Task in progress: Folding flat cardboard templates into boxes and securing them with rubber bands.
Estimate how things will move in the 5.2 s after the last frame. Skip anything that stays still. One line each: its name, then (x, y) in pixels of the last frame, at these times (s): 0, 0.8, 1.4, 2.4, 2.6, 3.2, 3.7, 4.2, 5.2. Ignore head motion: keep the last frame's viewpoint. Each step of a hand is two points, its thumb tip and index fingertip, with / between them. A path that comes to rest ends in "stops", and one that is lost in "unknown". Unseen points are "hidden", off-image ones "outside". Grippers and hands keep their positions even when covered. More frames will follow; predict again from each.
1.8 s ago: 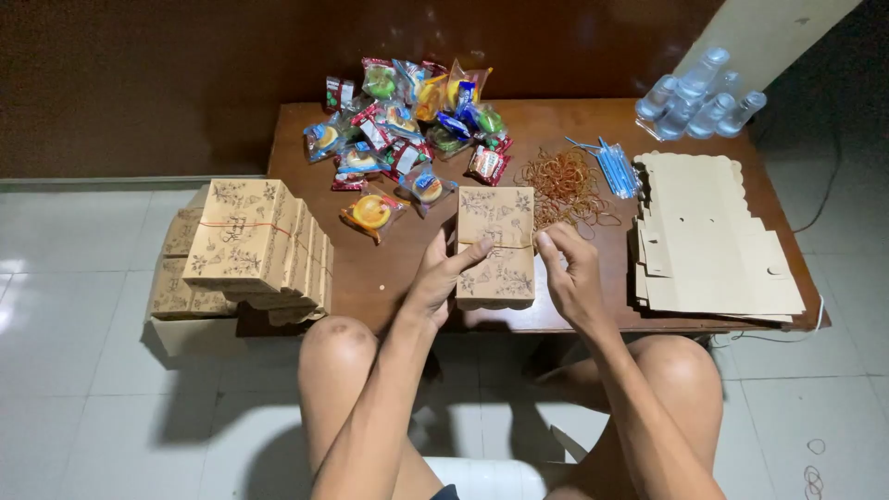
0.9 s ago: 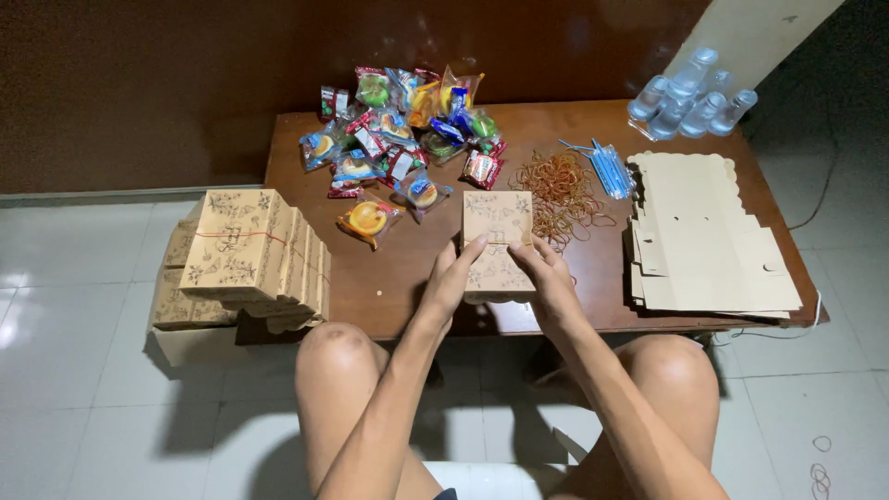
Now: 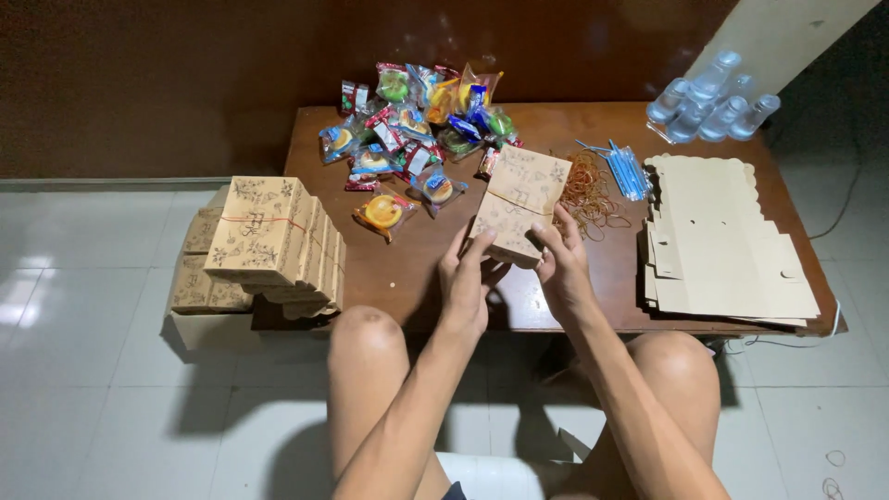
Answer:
floral printed cardboard box with rubber band: (521, 204) (377, 270) (366, 270) (354, 262) stops
left hand: (498, 226)/(482, 214) (364, 282)/(359, 296) (347, 289)/(341, 319) (485, 191)/(483, 179) (479, 222)/(477, 215) (478, 240)/(471, 230) (453, 238)/(446, 230) (453, 239)/(446, 230) (449, 234)/(439, 222)
right hand: (535, 222)/(553, 201) (572, 198)/(576, 186) (562, 202)/(567, 187) (597, 224)/(604, 214) (628, 232)/(634, 237) (656, 245)/(674, 246) (668, 247)/(670, 242) (654, 233)/(693, 234) (677, 226)/(690, 235)

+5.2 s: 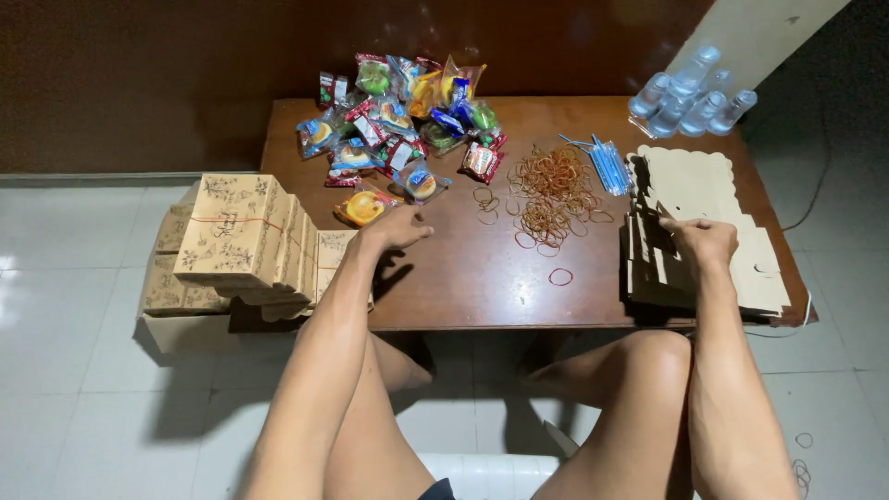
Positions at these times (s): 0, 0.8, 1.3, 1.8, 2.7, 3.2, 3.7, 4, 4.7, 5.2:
scalloped cardboard box template: (702, 225) (700, 228) (700, 226) (711, 233) (728, 217) (736, 182) (698, 213) (693, 215) (695, 212) (702, 214)
right hand: (660, 221)/(673, 230) (672, 221)/(688, 240) (714, 284)/(742, 319) (747, 316)/(759, 323) (707, 230)/(726, 233) (734, 222)/(742, 216) (713, 243)/(696, 258) (667, 249)/(658, 256) (679, 246)/(667, 252) (682, 246)/(676, 252)

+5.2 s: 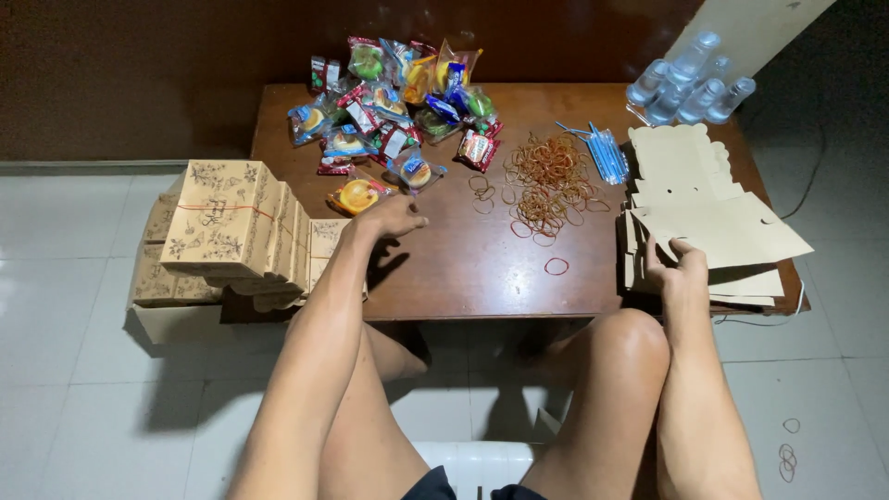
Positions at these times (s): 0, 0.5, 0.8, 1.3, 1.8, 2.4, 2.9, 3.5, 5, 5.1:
scalloped cardboard box template: (699, 206) (698, 204) (707, 197) (520, 202) (501, 227) (498, 231) (493, 231) (500, 221) (510, 213) (510, 213)
left hand: (428, 224)/(420, 215) (428, 224)/(420, 216) (432, 226)/(422, 220) (456, 182)/(448, 210) (448, 252)/(436, 253) (460, 253)/(443, 255) (428, 248)/(425, 247) (461, 260)/(462, 268) (476, 241)/(478, 249) (476, 241)/(478, 247)
right hand: (677, 238)/(671, 244) (698, 235)/(676, 234) (690, 164)/(675, 173) (479, 223)/(482, 234) (432, 280)/(440, 301) (455, 293)/(464, 283) (467, 290)/(474, 287) (476, 252)/(479, 255) (480, 247)/(481, 242) (482, 245)/(482, 239)

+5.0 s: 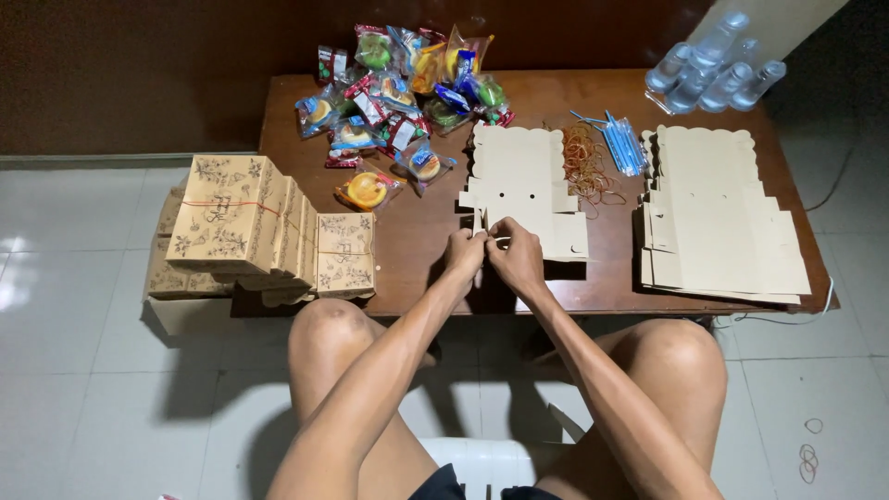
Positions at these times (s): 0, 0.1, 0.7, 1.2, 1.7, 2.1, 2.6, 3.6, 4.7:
scalloped cardboard box template: (521, 204) (521, 204) (521, 205) (521, 202) (520, 203) (518, 202) (519, 203) (492, 205) (494, 213)
left hand: (486, 234)/(488, 242) (486, 234)/(488, 240) (480, 235)/(480, 236) (486, 237)/(486, 235) (476, 237)/(474, 233) (482, 230)/(482, 234) (481, 234)/(474, 238) (526, 269)/(527, 257) (522, 260)/(515, 261)
right hand: (490, 240)/(491, 234) (492, 237)/(492, 232) (489, 242)/(492, 237) (486, 242)/(487, 237) (484, 245)/(480, 233) (485, 247)/(481, 234) (508, 265)/(504, 263) (538, 260)/(530, 253) (546, 253)/(555, 251)

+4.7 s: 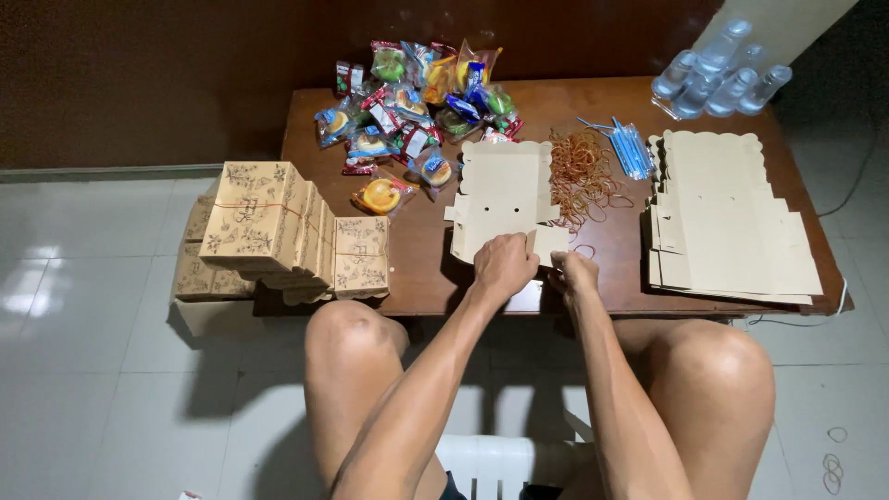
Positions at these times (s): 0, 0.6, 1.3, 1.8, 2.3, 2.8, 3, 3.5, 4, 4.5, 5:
scalloped cardboard box template: (501, 212) (499, 215) (498, 216) (493, 215) (494, 215) (499, 215) (503, 218) (505, 229) (509, 233) (516, 232) (518, 228)
left hand: (528, 256)/(522, 257) (533, 252)/(535, 256) (519, 257)/(524, 256) (517, 256)/(521, 253) (517, 259)/(523, 253) (520, 261)/(521, 256) (513, 248)/(520, 245) (468, 212)/(438, 215) (475, 225)/(468, 225) (486, 241)/(490, 238) (485, 256)/(488, 254)
right hand: (554, 253)/(562, 251) (540, 254)/(547, 247) (524, 255)/(535, 252) (525, 261)/(533, 253) (526, 260)/(533, 253) (523, 260)/(529, 259) (533, 263)/(536, 261) (534, 267)/(552, 252) (471, 290)/(472, 273) (483, 279)/(492, 280) (504, 244)/(504, 234)

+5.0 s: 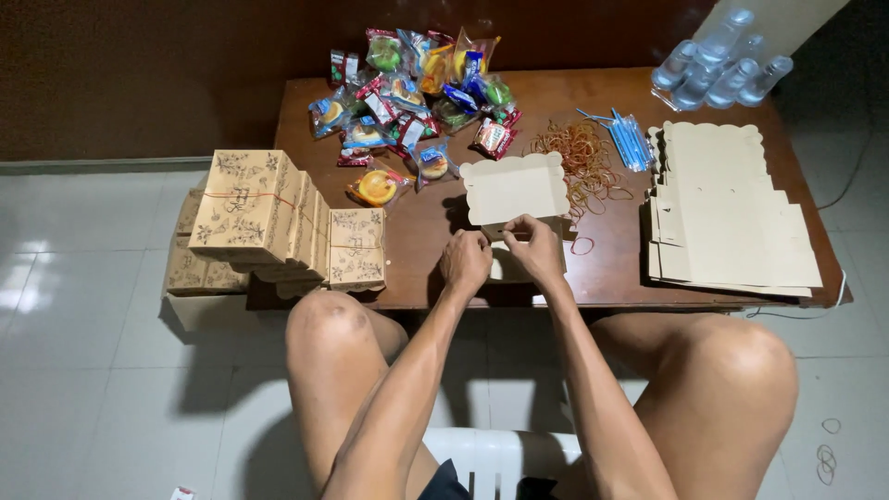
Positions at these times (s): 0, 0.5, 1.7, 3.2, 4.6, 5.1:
scalloped cardboard box template: (517, 222) (528, 230) (528, 233) (528, 228) (527, 237) (519, 237)
right hand: (502, 238)/(502, 228) (501, 246)/(503, 241) stops

